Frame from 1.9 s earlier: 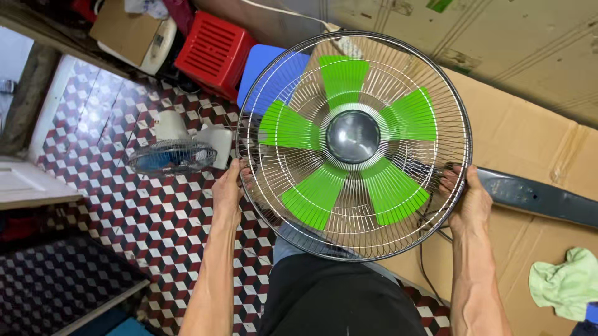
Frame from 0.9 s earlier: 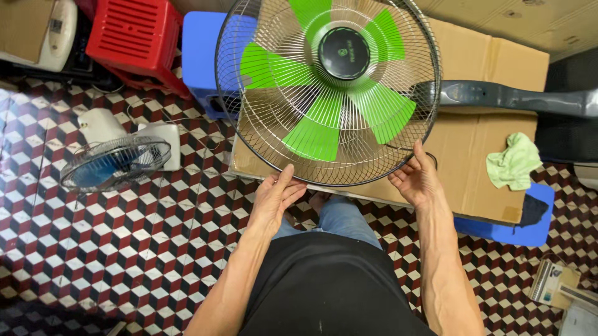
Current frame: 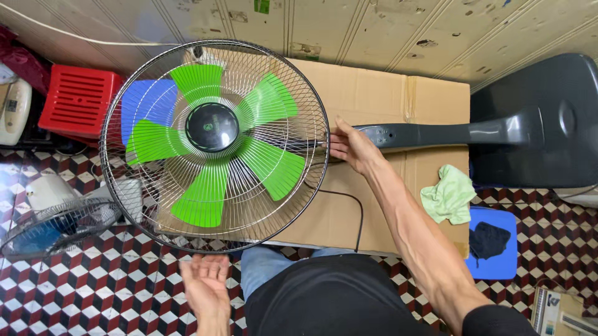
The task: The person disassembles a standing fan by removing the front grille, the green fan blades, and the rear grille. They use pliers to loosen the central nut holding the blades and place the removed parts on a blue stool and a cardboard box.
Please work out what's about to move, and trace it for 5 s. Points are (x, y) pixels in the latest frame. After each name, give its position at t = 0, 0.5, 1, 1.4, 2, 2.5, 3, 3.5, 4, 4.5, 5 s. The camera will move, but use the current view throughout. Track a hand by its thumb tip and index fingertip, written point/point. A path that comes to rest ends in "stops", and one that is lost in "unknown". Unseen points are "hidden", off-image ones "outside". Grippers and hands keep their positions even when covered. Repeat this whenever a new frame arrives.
front wire grille with black rim: (214, 142) (205, 151) (200, 160) (201, 161) (216, 139) (222, 143) (112, 96) outside outside (57, 126) (122, 115)
left hand: (183, 263)/(201, 255) (328, 157)/(325, 156) (297, 155)/(299, 155) (295, 158)/(297, 157) (302, 226)/(304, 229) (125, 224)/(145, 215) (6, 222)/(62, 192) outside outside (16, 178)/(13, 170) (117, 185)/(124, 183)
right hand: (338, 121)/(328, 133) (321, 121)/(316, 129) (318, 116)/(314, 123) (316, 112)/(319, 124) (322, 108)/(320, 117) (311, 101)/(306, 110) (204, 77)/(209, 81) (28, 102)/(45, 129) (107, 164)/(104, 177) (139, 176)/(175, 173) (171, 250)/(185, 257)

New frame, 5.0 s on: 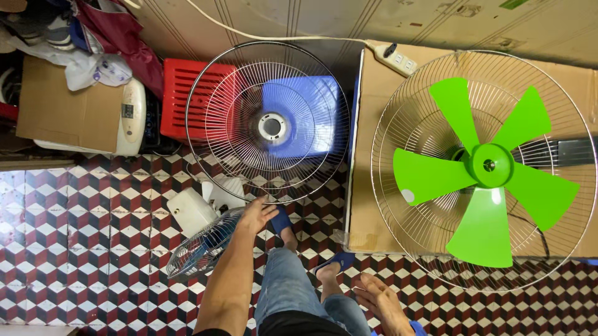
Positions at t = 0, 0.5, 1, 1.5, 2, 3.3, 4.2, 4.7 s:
front wire grille with black rim: (269, 123) (275, 112) (275, 112) (275, 112) (275, 112) hidden hidden hidden
green fan blades: (489, 165) (489, 165) (489, 165) (478, 160) (466, 157) (433, 153) stops
left hand: (265, 196)/(263, 191) (277, 196)/(279, 194) (389, 171)/(386, 155) (480, 168)/(479, 153) (485, 165)/(481, 153) outside outside outside
right hand: (365, 276)/(364, 277) (347, 272)/(343, 262) (509, 209)/(494, 206) (515, 226)/(510, 218) (582, 278)/(572, 273) outside outside outside

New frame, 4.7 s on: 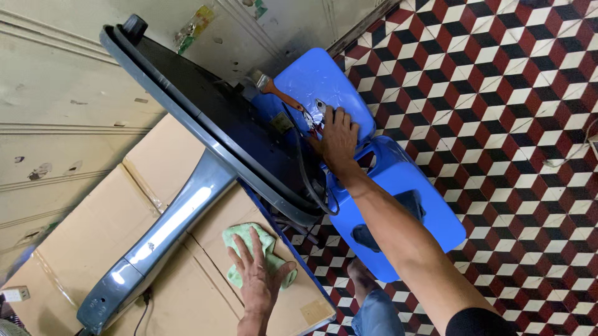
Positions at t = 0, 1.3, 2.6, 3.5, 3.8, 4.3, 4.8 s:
red-handled pliers: (312, 126) (354, 167) (414, 304) (407, 330) (270, 268) (249, 272) (249, 272)
blue-handled pliers: (322, 109) (370, 152) (388, 291) (386, 323) (263, 273) (240, 275) (240, 275)
left hand: (296, 269)/(252, 227) (294, 265)/(251, 226) (411, 292)/(420, 298) (415, 311)/(404, 311) (285, 271)/(268, 283) (303, 186)/(272, 188) (283, 132)/(236, 135)
right hand: (310, 139)/(329, 107) (359, 172)/(376, 156) (434, 266)/(428, 264) (422, 232)/(421, 231) (429, 217)/(427, 218) (373, 155)/(366, 147) (331, 131)/(316, 118)

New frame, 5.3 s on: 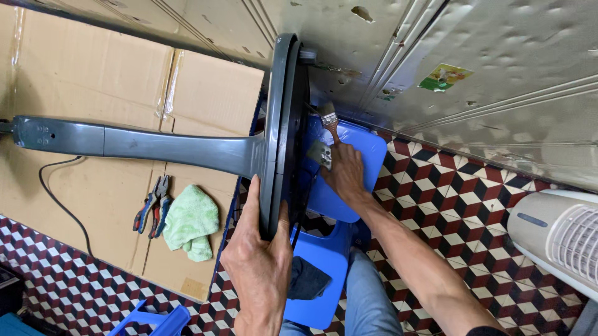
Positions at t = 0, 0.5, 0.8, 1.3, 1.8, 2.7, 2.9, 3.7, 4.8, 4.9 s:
orange-handled paintbrush: (331, 124) (331, 124) (331, 124) (336, 117) (347, 279) (141, 167) (144, 185) stops
purple-handled screwdriver: hidden hidden hidden hidden (381, 321) (177, 191) (74, 166) stops
small grey rectangular part: (320, 154) (359, 180) stops
small thin metal tool: hidden hidden hidden hidden hidden hidden hidden hidden (433, 194) (417, 237)
left hand: (281, 210)/(250, 178) (284, 212)/(252, 182) (286, 212)/(252, 180) (293, 231)/(245, 195) outside/(210, 325) outside outside (247, 238)/(230, 211) (291, 272)/(265, 246) (280, 316)/(262, 289)
right hand: (324, 169)/(331, 147) (317, 181)/(328, 178) (320, 174)/(331, 173) (340, 133)/(352, 132) (353, 285)/(360, 297) (121, 203)/(139, 178) (150, 256)/(160, 225) (326, 157)/(330, 142) (388, 200)/(373, 195) (370, 247)/(354, 239)

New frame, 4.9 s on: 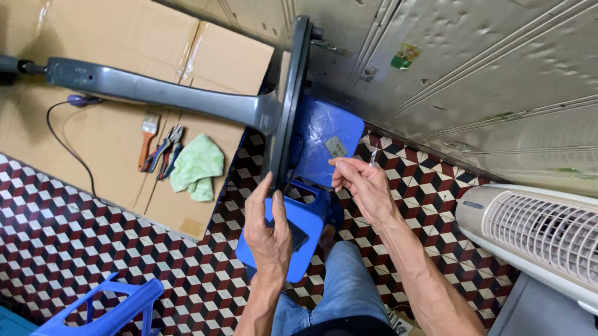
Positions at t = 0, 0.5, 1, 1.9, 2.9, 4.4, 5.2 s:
red-handled pliers: (170, 156) (170, 156) (170, 156) (170, 156) (170, 156) (170, 156) (171, 116)
small thin metal tool: (373, 159) (177, 303) (27, 316) outside hidden hidden hidden
left hand: (278, 194)/(267, 176) outside/(152, 301) outside outside outside outside outside
right hand: (342, 165)/(330, 163) (166, 296)/(148, 314) (45, 306)/(57, 316) outside outside outside (159, 105)/(168, 111)

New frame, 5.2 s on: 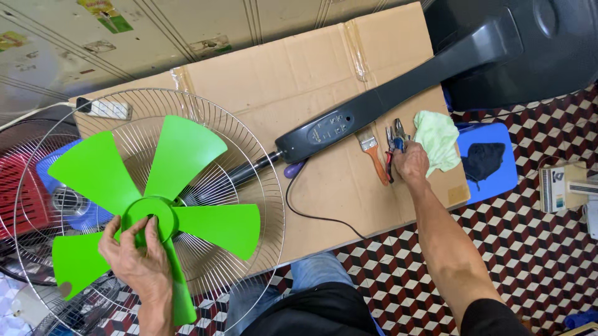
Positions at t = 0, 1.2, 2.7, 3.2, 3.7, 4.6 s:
green fan blades: (149, 221) (139, 204) (144, 210) stops
red-handled pliers: (391, 154) (410, 154) (208, 217) (209, 217) (209, 218) (202, 214)
left hand: (154, 223)/(145, 228) (167, 220)/(108, 189) (166, 233)/(119, 195) (166, 233)/(120, 195) (167, 235)/(120, 195) (167, 229)/(112, 205)
right hand: (397, 147)/(403, 148) (414, 150)/(414, 143) (166, 242)/(162, 252) (167, 241)/(163, 250) (167, 242)/(162, 250) (165, 231)/(160, 250)

